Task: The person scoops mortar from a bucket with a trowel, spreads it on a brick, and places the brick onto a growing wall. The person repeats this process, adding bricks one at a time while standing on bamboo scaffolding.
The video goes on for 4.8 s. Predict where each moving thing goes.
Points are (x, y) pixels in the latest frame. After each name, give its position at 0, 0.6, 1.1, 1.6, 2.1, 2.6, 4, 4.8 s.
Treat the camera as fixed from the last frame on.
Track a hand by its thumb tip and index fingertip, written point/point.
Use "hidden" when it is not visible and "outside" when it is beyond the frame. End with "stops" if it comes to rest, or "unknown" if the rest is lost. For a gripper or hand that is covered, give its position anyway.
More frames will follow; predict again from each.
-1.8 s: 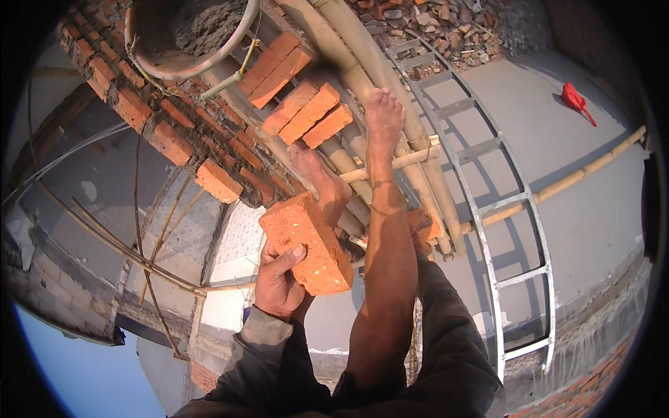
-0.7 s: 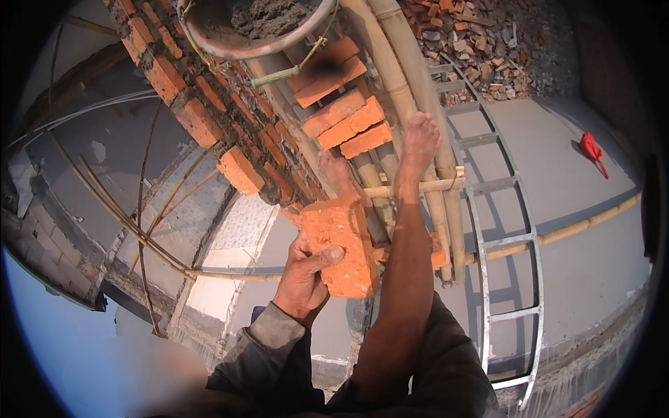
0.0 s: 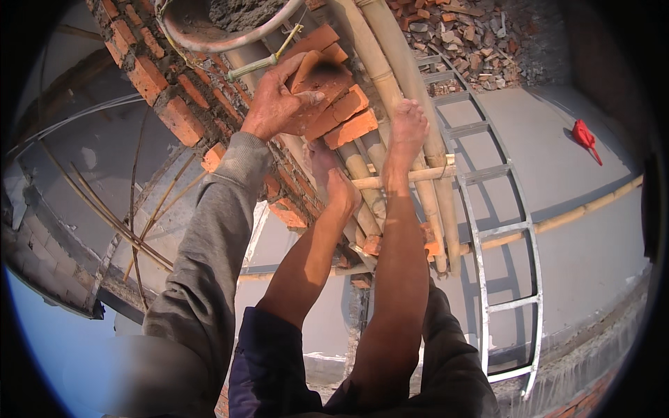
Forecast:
speckled orange brick: (317, 92) (297, 72) stops
orange brick: hidden (455, 124) (379, 55) (373, 68) (369, 61) (369, 61) (412, 114) (321, 156)
dark-stained orange brick: hidden (437, 104) hidden hidden hidden hidden (429, 95) (312, 124)
reddish-brown brick: hidden hidden hidden hidden (426, 243) (415, 239) (433, 197) (329, 97)
left hand: (320, 97)/(312, 59) (314, 103)/(300, 61) (370, 200)/(354, 163) (399, 229)/(379, 187) (343, 202)/(333, 166) (395, 116)/(402, 51) (376, 106)/(398, 72) (309, 181)/(277, 132)
right hand: (407, 118)/(409, 107) (467, 139)/(461, 90) (374, 50)/(377, 17) (375, 80)/(385, 48) (422, 190)/(426, 179) (390, 113)/(403, 100) (418, 208)/(437, 199) (382, 138)/(381, 116)

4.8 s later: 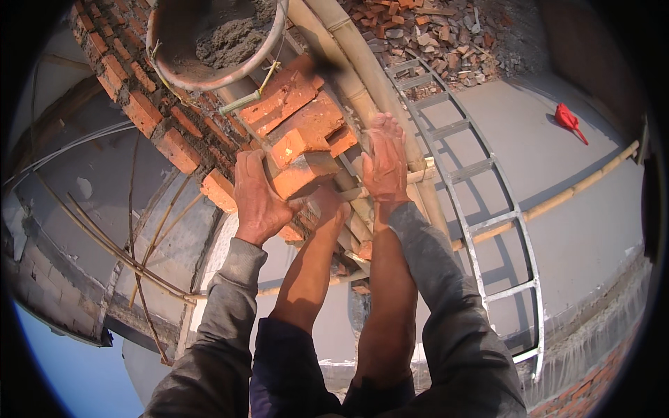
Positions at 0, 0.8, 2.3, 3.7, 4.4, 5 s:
orange brick: (307, 175) (296, 180) (252, 315) (315, 189) (326, 183) (345, 169)
dark-stained orange brick: (297, 147) (283, 154) (234, 310) (315, 190) (316, 175) (334, 159)
bright orange brick: (366, 250) (422, 243) (491, 302) (421, 133) (390, 169) (383, 162)
left hand: (300, 197)/(267, 158) (295, 203)/(264, 164) (268, 327)/(253, 315) (343, 194)/(324, 204) (327, 159)/(339, 178) (347, 143)/(366, 152)
right hand: (361, 152)/(358, 132) (379, 126)/(381, 120) (484, 290)/(513, 254) (422, 111)/(429, 101) (397, 172)/(392, 126) (390, 174)/(383, 136)

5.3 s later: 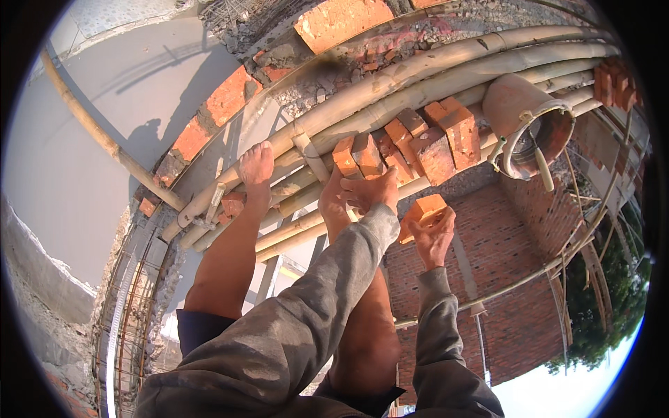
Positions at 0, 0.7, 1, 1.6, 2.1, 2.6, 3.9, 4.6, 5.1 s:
orange brick: (347, 156) (360, 170) stops
bright orange brick: (422, 217) (408, 195) (413, 188) stops
broken half brick: (233, 204) (233, 204) (233, 204) (233, 204) (233, 204) (233, 204) (233, 204) (247, 199) (215, 232)
short bamboo stick: (214, 204) (214, 204) (220, 198) (231, 189) (193, 246) hidden hidden hidden hidden
left hand: (394, 173)/(379, 181) (201, 205)/(196, 195) (219, 211)/(213, 201) (226, 225)/(220, 218) (206, 272)/(201, 267) (202, 226)/(190, 223) (198, 225)/(188, 227) (272, 203)/(243, 189) (236, 230)/(214, 228)
right hand: (412, 222)/(436, 213) (428, 174)/(440, 173) (443, 153)/(452, 151) (457, 83)/(469, 83) (381, 67)/(377, 56) (386, 78)/(379, 65) (382, 83)/(371, 69) (393, 80)/(386, 66) (400, 81)/(391, 66)

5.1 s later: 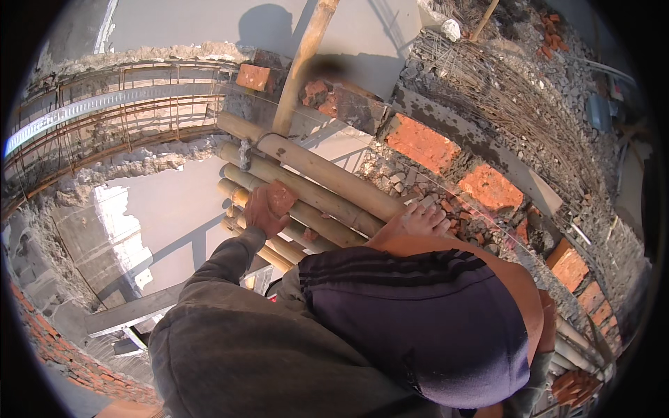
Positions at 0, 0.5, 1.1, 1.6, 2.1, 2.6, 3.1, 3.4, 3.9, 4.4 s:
orange brick: hidden hidden (454, 321) (454, 321) (457, 318) (454, 318) (438, 311) (443, 310) (451, 308) (451, 308)
broken half brick: (278, 199) (262, 187) hidden hidden hidden hidden hidden hidden hidden hidden
left hand: (287, 216)/(272, 187) (283, 211)/(263, 181) (404, 219)/(418, 212) (506, 82)/(524, 85) (574, 182)/(579, 177) (592, 164)/(597, 157) outside (435, 364)/(442, 369) (394, 287)/(401, 291) (470, 286)/(471, 283)
right hand: (526, 305)/(532, 293) (528, 308)/(536, 296) (518, 315)/(526, 306) (495, 324)/(507, 319) (438, 326)/(458, 321) (450, 320)/(467, 313) (421, 308)/(430, 292) (431, 293)/(442, 277) (495, 404)/(509, 412) (494, 393)/(503, 398)

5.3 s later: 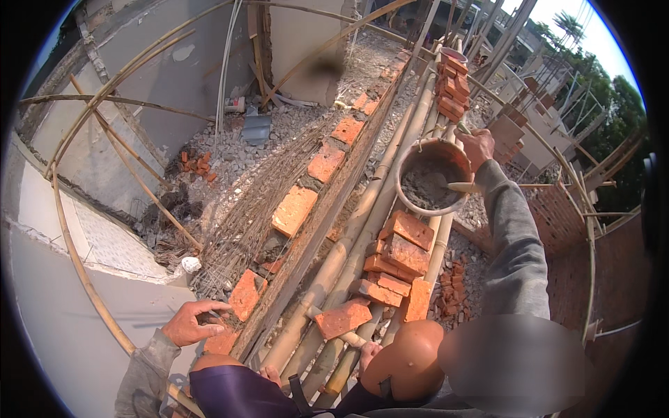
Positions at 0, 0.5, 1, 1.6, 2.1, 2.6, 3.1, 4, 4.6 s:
mortar bucket: (434, 177) (411, 206) (269, 384) (295, 351) (291, 344) (295, 348) (289, 347) (292, 342) (296, 347)
wooden-handled trowel: (452, 186) (452, 186) (452, 186) (452, 186) (290, 331) (407, 135) (357, 174) (342, 158) (337, 172)
left hand: (220, 333)/(227, 311) (192, 314)/(210, 280) (234, 351)/(264, 326) (249, 354)/(257, 331) (243, 353)/(249, 338) (256, 317)/(247, 323) (268, 340)/(261, 314) (271, 347)/(266, 319) (272, 343)/(267, 317)
right hand: (458, 135)/(467, 145) (522, 99)/(518, 107) (296, 400)/(314, 389) (315, 412)/(329, 392) (325, 335)/(332, 322) (490, 183)/(481, 175) (349, 184)/(344, 191) (354, 172)/(350, 177) (343, 188)/(343, 191)

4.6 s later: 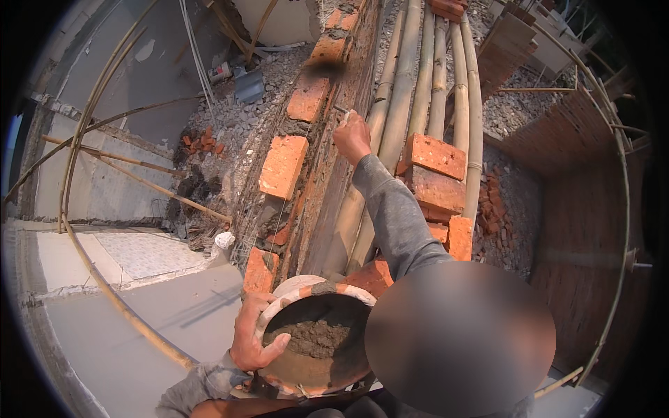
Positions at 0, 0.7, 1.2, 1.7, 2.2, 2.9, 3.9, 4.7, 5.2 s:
mortar bucket: (316, 336) (317, 336) (319, 354) (309, 345) (310, 337) (317, 338) (312, 349) (320, 351) (321, 355)
wooden-handled trowel: (334, 104) (335, 115) (346, 145) (346, 81) (339, 114) (397, 217) (341, 344) (338, 327) (345, 320)
left hand: (287, 338)/(276, 309) (292, 335)/(276, 299) (306, 349)/(297, 307) (298, 352)/(288, 307) (300, 354)/(292, 310) (288, 314)/(290, 296) (303, 332)/(304, 316) (293, 340)/(292, 321) (289, 345)/(289, 327)
right hand: (341, 121)/(343, 125) (344, 127)/(345, 138) (352, 157)/(352, 163) (355, 94)/(357, 94) (346, 135)/(349, 132) (502, 289)/(516, 270) (387, 380)/(399, 374) (390, 363)/(397, 357) (381, 347)/(381, 339)

